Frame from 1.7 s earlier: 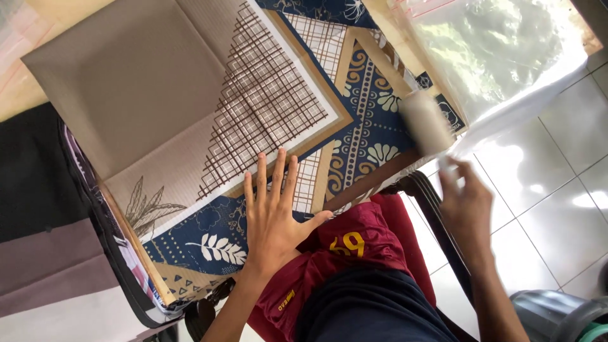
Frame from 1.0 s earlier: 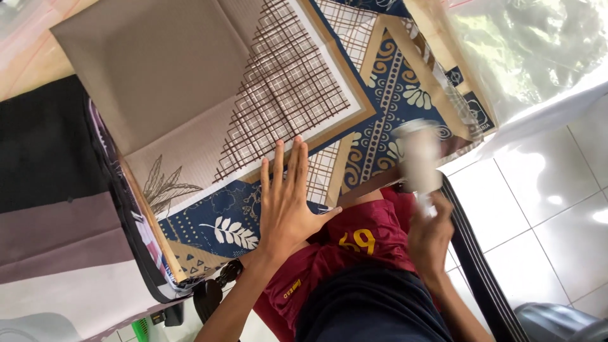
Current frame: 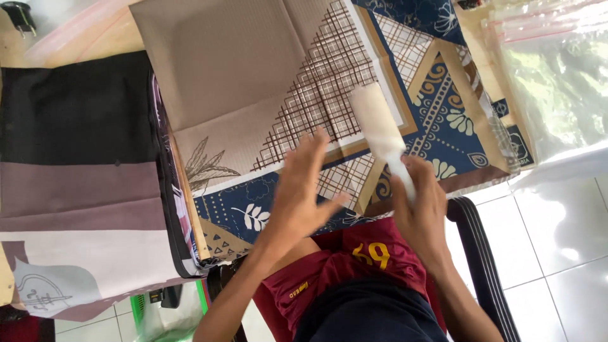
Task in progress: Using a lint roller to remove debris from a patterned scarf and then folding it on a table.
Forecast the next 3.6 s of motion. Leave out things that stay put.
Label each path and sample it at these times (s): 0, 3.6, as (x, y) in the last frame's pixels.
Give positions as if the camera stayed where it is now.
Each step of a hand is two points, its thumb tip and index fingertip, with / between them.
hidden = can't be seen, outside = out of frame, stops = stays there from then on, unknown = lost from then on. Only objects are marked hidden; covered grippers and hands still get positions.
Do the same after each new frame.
white lint roller: (385, 138) (340, 158)
taupe and navy patterned scarf: (316, 84) (296, 83)
left hand: (353, 197)/(327, 131) (209, 60)/(170, 24)
right hand: (391, 182)/(399, 161) (364, 200)/(364, 184)

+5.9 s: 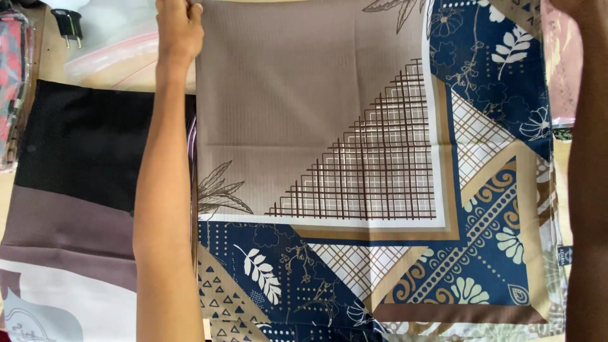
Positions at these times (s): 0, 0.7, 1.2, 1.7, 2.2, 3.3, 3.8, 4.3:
white lint roller: hidden (421, 113) (369, 276) (481, 275) (584, 264) outside outside (486, 273)
taupe and navy patterned scarf: (369, 147) (363, 149) (368, 151) (370, 136) (373, 135) (381, 133) (374, 146) (376, 164)
left hand: (193, 6)/(194, 7) (232, 292)/(243, 262) (224, 326)/(237, 309) (216, 325)/(223, 316) (215, 338)/(222, 331) (211, 330)/(219, 323) (209, 324)/(215, 318) (212, 293)/(214, 290)

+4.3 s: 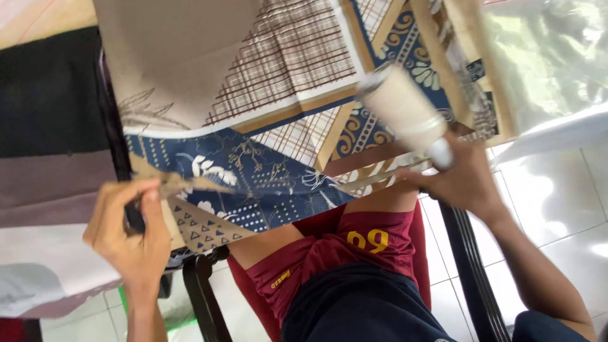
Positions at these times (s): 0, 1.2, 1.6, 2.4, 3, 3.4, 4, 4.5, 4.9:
white lint roller: (409, 116) (431, 137) (436, 139) (461, 155) (371, 172) (265, 183) (290, 182) (424, 153) (361, 103)
taupe and navy patterned scarf: (279, 40) (282, 35) (292, 48) (301, 42) (290, 39) stops
left hand: (149, 189)/(150, 184) (142, 224)/(143, 222) (186, 242)/(183, 234) (198, 239)/(198, 236) (216, 194)/(201, 166) (243, 185)/(194, 135) (258, 189)/(216, 132) (264, 192)/(222, 134) (237, 172)/(204, 119)
right hand: (401, 174)/(416, 145) (464, 135)/(461, 118) (467, 144)/(465, 124) (489, 163)/(481, 142) (382, 214)/(380, 201) (276, 220)/(269, 229) (302, 217)/(292, 223) (413, 193)/(401, 200) (366, 149)/(362, 150)

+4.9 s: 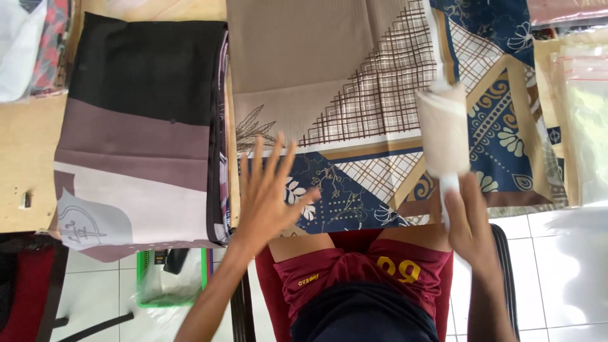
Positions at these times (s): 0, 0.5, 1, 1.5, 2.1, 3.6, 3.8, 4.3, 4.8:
white lint roller: (445, 147) (378, 114) (387, 112) (363, 240) (343, 116) (286, 232) (278, 279) (295, 244) (391, 220)
left hand: (319, 188)/(295, 135) (316, 94)/(311, 57) (376, 73)/(384, 34) (384, 85)/(394, 42) (300, 212)/(299, 177) (284, 105)/(285, 82) (284, 102)/(286, 83) (291, 216)/(303, 183) (295, 224)/(313, 192)
right hand: (440, 189)/(439, 190) (408, 132)/(404, 117) (420, 130)/(417, 113) (413, 239)/(390, 224) (372, 143)/(369, 132) (344, 227)/(311, 221) (320, 267)/(301, 258) (309, 261)/(310, 245) (388, 236)/(374, 243)

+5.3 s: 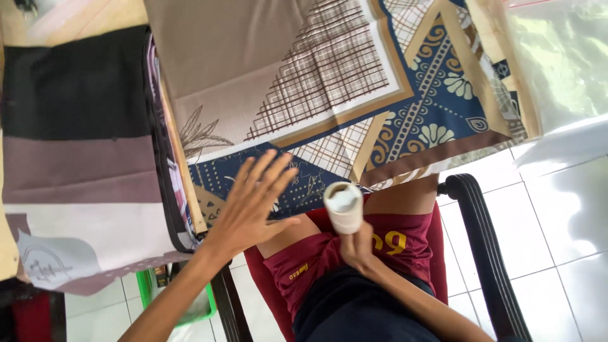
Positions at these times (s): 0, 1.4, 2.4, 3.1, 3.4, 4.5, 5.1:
white lint roller: (346, 211) (311, 55) (327, 162) (345, 210) (304, 142) (261, 256) (304, 213)
left hand: (300, 220)/(297, 169) (233, 53)/(241, 30) (308, 52)/(305, 12) (305, 49)/(302, 9) (224, 44)/(207, 7) (207, 62)/(196, 33) (264, 217)/(263, 176)
right hand: (352, 222)/(344, 223) (345, 79)/(345, 69) (370, 168)/(349, 143) (385, 206)/(369, 189) (338, 145)/(330, 134) (299, 230)/(278, 226) (313, 237)/(308, 210)

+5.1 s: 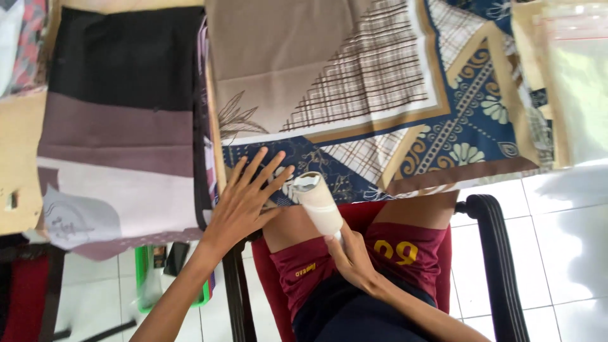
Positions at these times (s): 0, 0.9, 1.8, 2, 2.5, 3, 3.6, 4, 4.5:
white lint roller: (322, 211) (418, 199) (536, 189) (449, 164) (444, 128) (390, 171) (404, 176) (545, 150) (508, 156)
left hand: (286, 208)/(294, 167) (371, 198)/(392, 163) (374, 202)/(388, 161) (368, 168)/(365, 123) (358, 159)/(346, 116) stops
right hand: (329, 234)/(326, 208) (418, 212)/(405, 219) (503, 216)/(505, 212) (447, 208)/(462, 196) (445, 169)/(457, 153) (404, 219)/(409, 196) (420, 224)/(427, 202) (528, 198)/(541, 185) (503, 207)/(512, 194)

